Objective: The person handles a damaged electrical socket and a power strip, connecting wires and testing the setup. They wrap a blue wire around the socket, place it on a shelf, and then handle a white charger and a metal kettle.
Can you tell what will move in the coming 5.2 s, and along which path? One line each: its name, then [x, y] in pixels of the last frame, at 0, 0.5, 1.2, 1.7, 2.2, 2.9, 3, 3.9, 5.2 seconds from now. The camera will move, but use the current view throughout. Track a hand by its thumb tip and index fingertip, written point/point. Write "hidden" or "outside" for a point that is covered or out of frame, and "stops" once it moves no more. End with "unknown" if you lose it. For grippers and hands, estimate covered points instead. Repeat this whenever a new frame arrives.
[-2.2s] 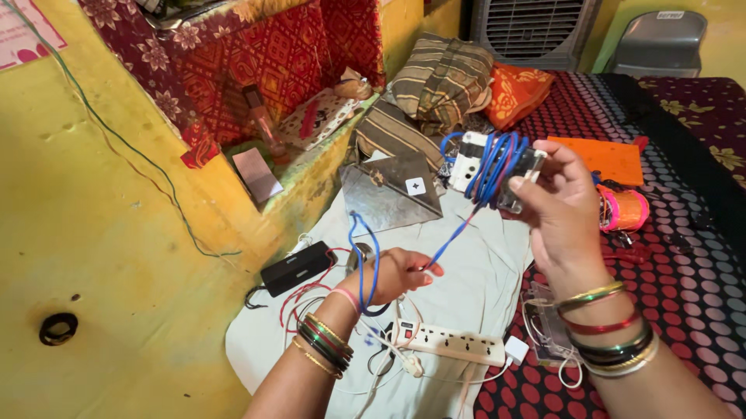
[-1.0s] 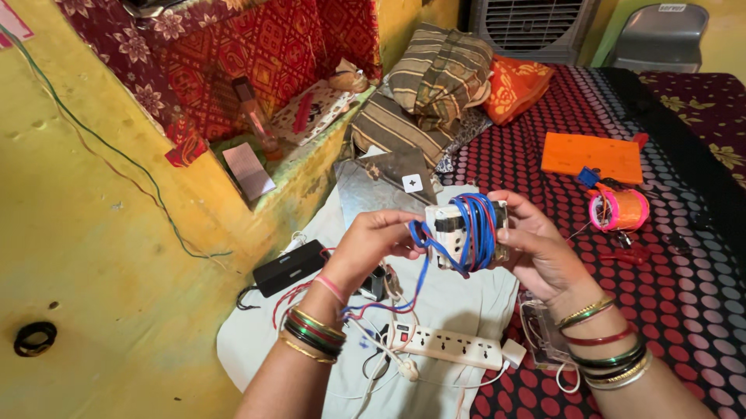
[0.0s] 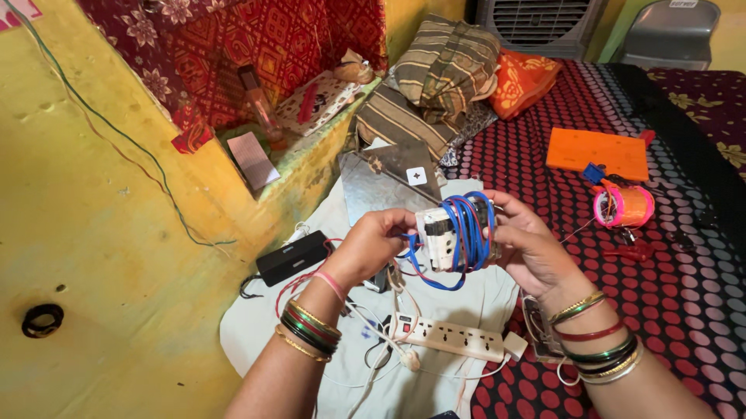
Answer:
socket box with blue wire: [456, 235] [449, 229] [453, 221] [455, 221] [454, 205] [448, 215] [444, 218] [428, 238] [334, 174]
left hand: [410, 245]/[424, 230] [400, 238]/[404, 229] [403, 244]/[402, 204] [408, 231]/[413, 215] [409, 217]/[412, 194] [396, 217]/[397, 205] [391, 221]/[393, 210] [312, 185]/[338, 220] [316, 181]/[330, 191]
right hand: [487, 231]/[478, 197] [484, 230]/[475, 194] [485, 221]/[468, 187] [483, 223]/[462, 222] [484, 206]/[469, 206] [488, 206]/[467, 201] [484, 207]/[462, 205] [462, 234]/[451, 195] [367, 184]/[369, 174]

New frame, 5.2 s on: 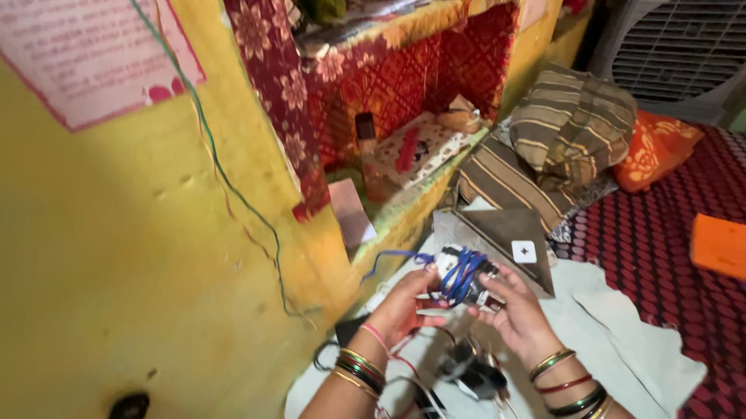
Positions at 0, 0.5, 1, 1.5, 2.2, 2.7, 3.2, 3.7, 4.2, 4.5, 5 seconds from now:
socket box with blue wire: [466, 277] [459, 122] outside outside outside stops
white charger with cable: [385, 302] [385, 302] [385, 302] [385, 302] [385, 302] [385, 302] [385, 302] [385, 302] [389, 299] [421, 257] [462, 233]
left hand: [431, 269]/[439, 277] [447, 122]/[442, 119] [390, 57]/[381, 35] [392, 41]/[391, 31] [389, 24]/[387, 13] [421, 157]/[402, 132] [388, 367]/[375, 362] [386, 321]/[372, 310] [394, 309]/[382, 309] [418, 267]/[420, 265] [455, 249]/[454, 228]
right hand: [487, 278]/[486, 262] [459, 162]/[491, 119] [483, 12]/outside [387, 5]/outside [410, 42]/[410, 16] [452, 186]/[439, 163] [491, 331]/[479, 325] [442, 301]/[433, 298] [435, 281]/[427, 283] [442, 262]/[438, 256] [476, 243]/[467, 230]

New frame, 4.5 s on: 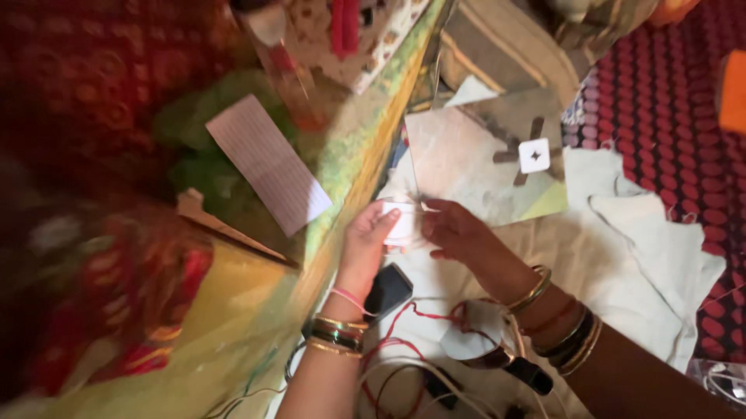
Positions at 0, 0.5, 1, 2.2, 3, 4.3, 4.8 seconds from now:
white charger with cable: [399, 223] [478, 241] [334, 264] outside outside hidden outside
left hand: [395, 217]/[397, 208] [463, 262]/[461, 218] outside/[279, 355] outside outside outside unknown
right hand: [432, 229]/[424, 208] [506, 259]/[486, 219] outside outside outside unknown

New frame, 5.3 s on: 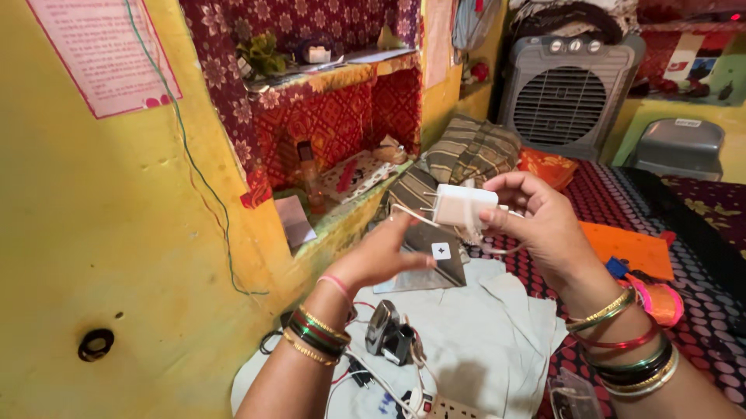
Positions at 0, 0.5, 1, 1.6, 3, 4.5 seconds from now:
white charger with cable: [465, 207] [444, 233] [436, 195] [391, 199] [406, 210] [447, 241]
left hand: [434, 264]/[425, 212] [453, 242]/[460, 221] [390, 222]/[392, 212] [371, 209]/[374, 211] [398, 190]/[403, 186] [414, 213]/[420, 205]
right hand: [488, 213]/[489, 190] [470, 226]/[463, 208] [451, 196]/[448, 178] [402, 201]/[396, 183] [422, 202]/[419, 193] [481, 234]/[462, 219]

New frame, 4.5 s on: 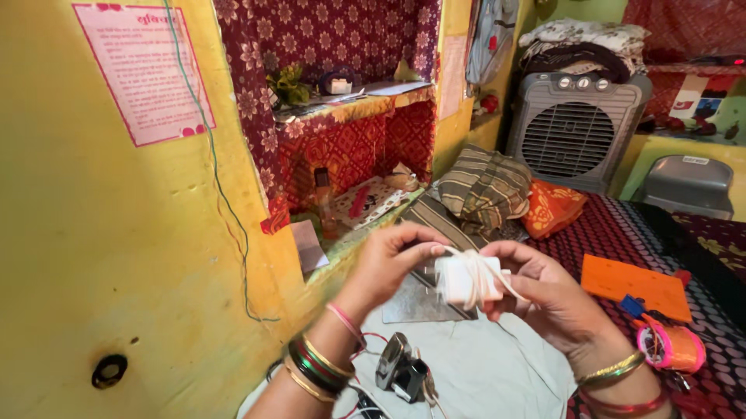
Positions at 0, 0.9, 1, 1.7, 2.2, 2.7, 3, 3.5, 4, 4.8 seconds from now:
white charger with cable: [469, 278] [382, 155] [378, 138] [306, 82] [306, 88] stops
metal iron with black handle: [402, 368] [402, 368] [402, 368] [402, 368] [402, 368] [402, 368] [402, 368] [402, 368] [402, 368] [415, 379]
left hand: [436, 249]/[442, 242] [376, 149]/[379, 145] [368, 132]/[369, 132] [327, 116]/[323, 112] [328, 115]/[325, 113] [327, 111]/[322, 107] [325, 108]/[323, 106] [331, 126]/[321, 108] [375, 342]/[365, 328] [358, 405]/[355, 409]
right hand: [504, 274]/[483, 257] [396, 157]/[391, 153] [389, 141]/[386, 138] [308, 83]/[310, 70] [310, 92]/[301, 84] [324, 84]/[316, 77] [328, 98]/[331, 76] [364, 183]/[360, 161] [441, 340]/[430, 330] [421, 398]/[428, 387]

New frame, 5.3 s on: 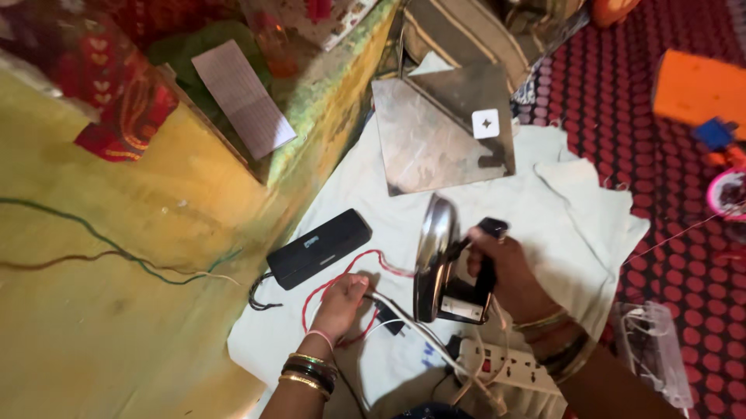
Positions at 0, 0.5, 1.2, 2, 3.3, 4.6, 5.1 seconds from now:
metal iron with black handle: [452, 263] [685, 206] hidden outside outside outside outside
left hand: [363, 282]/[366, 286] [499, 313]/[476, 254] [573, 237]/[578, 197] [679, 281]/[671, 241] [694, 266]/[685, 270] [621, 314]/[612, 347] outside/[716, 393]
right hand: [476, 234]/[474, 245] outside outside outside outside unknown

